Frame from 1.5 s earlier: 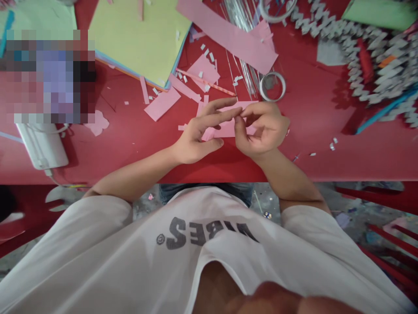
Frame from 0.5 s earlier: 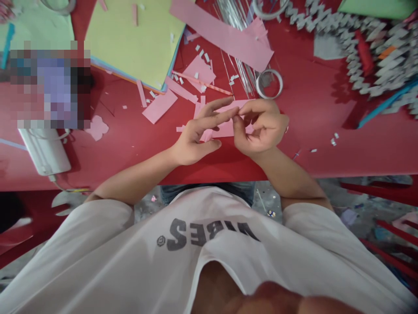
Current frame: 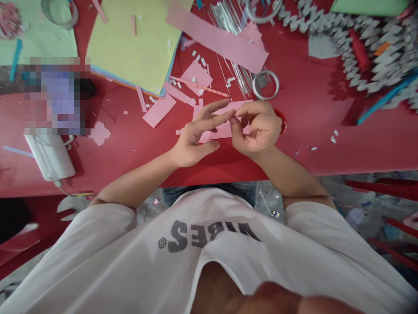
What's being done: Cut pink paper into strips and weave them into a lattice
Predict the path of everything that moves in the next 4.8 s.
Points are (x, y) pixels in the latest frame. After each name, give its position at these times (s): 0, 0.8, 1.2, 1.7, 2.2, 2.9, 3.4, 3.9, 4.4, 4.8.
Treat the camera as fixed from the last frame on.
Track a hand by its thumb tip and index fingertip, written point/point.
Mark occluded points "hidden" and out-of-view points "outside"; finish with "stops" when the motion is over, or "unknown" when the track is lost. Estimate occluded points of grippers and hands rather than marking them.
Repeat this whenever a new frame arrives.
left hand: (222, 152)/(231, 114) (207, 138)/(233, 118) (203, 136)/(233, 118) (205, 136)/(234, 115) (192, 112)/(224, 102) (212, 138)/(232, 114) (211, 138)/(228, 115) (230, 150)/(234, 105) (234, 152)/(236, 107) (230, 153)/(239, 107)
right hand: (231, 122)/(245, 132) (227, 125)/(229, 125) (229, 124)/(236, 130) (231, 117)/(232, 116) (224, 136)/(222, 137) (232, 118)/(224, 111) (229, 119)/(227, 117) (231, 111)/(231, 114) (235, 111)/(233, 115) (237, 110)/(236, 116)

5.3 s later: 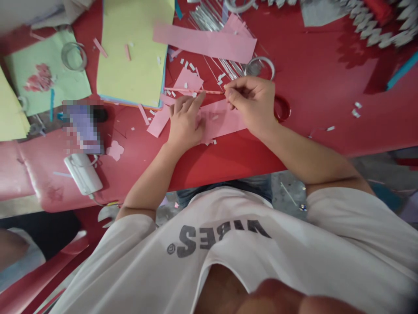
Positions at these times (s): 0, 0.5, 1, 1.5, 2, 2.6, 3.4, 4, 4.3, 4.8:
pink paper fringe of joined strips: (209, 122) (206, 126) (201, 123) (199, 123) (201, 124) (196, 123) stops
left hand: (208, 121)/(205, 94) (202, 121)/(206, 102) (193, 109)/(193, 95) (194, 111)/(190, 97) (202, 118)/(197, 100) (198, 120)/(193, 106) (206, 121)/(208, 114) (206, 120)/(208, 114) (204, 119)/(206, 113) (201, 118)/(201, 115)
right hand: (226, 88)/(225, 91) (218, 101)/(222, 103) (230, 88)/(213, 114) (223, 109)/(208, 123) (217, 119)/(207, 124) (214, 119)/(209, 118) (212, 129)/(207, 122) (211, 128)/(204, 120) (211, 128)/(206, 117) (204, 141)/(196, 118)

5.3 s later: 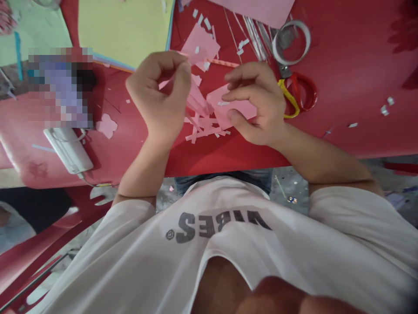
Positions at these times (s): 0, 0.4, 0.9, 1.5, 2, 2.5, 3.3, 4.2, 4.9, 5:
pink paper fringe of joined strips: (196, 94) (186, 78) (167, 65) (167, 66) (176, 72) (179, 77) (195, 92) (198, 92) (202, 95) (202, 95)
single narrow pink paper strip: hidden hidden hidden (197, 119) (199, 118) (201, 117) (216, 90) (233, 78) (221, 81) (220, 81)
left hand: (188, 68)/(191, 66) (174, 52)/(177, 56) (138, 41)/(146, 31) (146, 44)/(145, 26) (160, 45)/(158, 37) (170, 49)/(164, 42) (196, 71)/(196, 68) (197, 73)/(196, 66) (202, 83)/(200, 70) (203, 83)/(202, 70)
right hand: (227, 114)/(217, 99) (217, 120)/(215, 115) (210, 114)/(210, 110) (188, 131)/(196, 113) (193, 122)/(197, 116) (198, 118)/(197, 114) (219, 88)/(201, 79) (232, 62)/(246, 37) (223, 90)/(225, 39) (223, 85)/(220, 50)

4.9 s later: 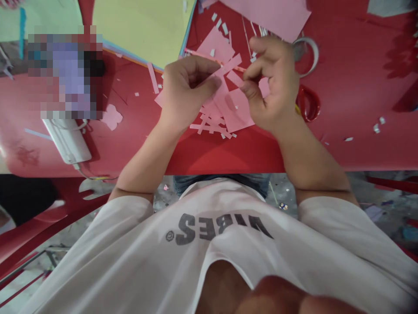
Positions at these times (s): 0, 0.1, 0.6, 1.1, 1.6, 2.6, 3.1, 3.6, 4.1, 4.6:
pink paper fringe of joined strips: (217, 96) (217, 96) (218, 99) (219, 101) (222, 102) (225, 104) (227, 105) stops
single narrow pink paper strip: (240, 84) (239, 84) (234, 93) (236, 95) (235, 97) (235, 100) stops
left hand: (218, 84)/(220, 72) (220, 84)/(221, 72) (232, 83)/(218, 82) (230, 81)/(222, 83) (234, 85)/(223, 88) (228, 92)/(233, 87) (232, 91)/(232, 90) (235, 90)/(231, 92) stops
right hand: (241, 93)/(251, 44) (242, 88)/(245, 54) (230, 93)/(233, 75) (233, 89)/(232, 90) (234, 89)/(235, 94) (231, 90)/(239, 98) (239, 91)/(237, 98) (238, 91)/(237, 98) (237, 95)/(236, 100) (236, 96)/(236, 102)

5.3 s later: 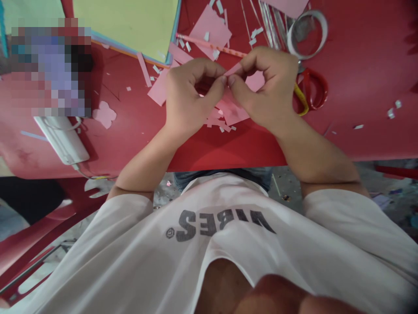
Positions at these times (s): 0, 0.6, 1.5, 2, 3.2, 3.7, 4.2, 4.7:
pink paper fringe of joined strips: (223, 99) (218, 89) (221, 91) (221, 92) stops
single narrow pink paper strip: (231, 93) (234, 82) (232, 86) (231, 77) (233, 89) stops
left hand: (228, 80)/(227, 82) (230, 70)/(223, 61) (222, 80)/(225, 66) (219, 80)/(227, 64) (222, 83)/(223, 59) (224, 82)/(222, 58) (228, 75)/(223, 59) (228, 76)/(223, 61)

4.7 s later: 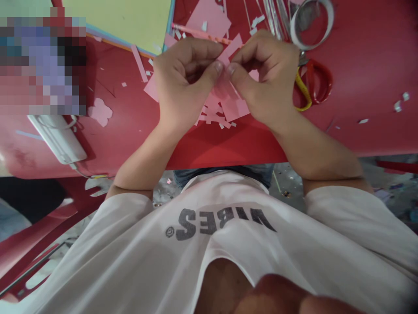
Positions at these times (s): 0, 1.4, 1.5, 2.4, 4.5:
left hand: (227, 68)/(221, 51) (225, 70)/(222, 51) (227, 75)/(226, 53) (225, 93)/(228, 54) (228, 90)/(217, 69)
right hand: (232, 70)/(233, 77) (233, 69)/(235, 74) (233, 71)/(235, 74) (235, 74)/(234, 74) (241, 75)/(240, 79)

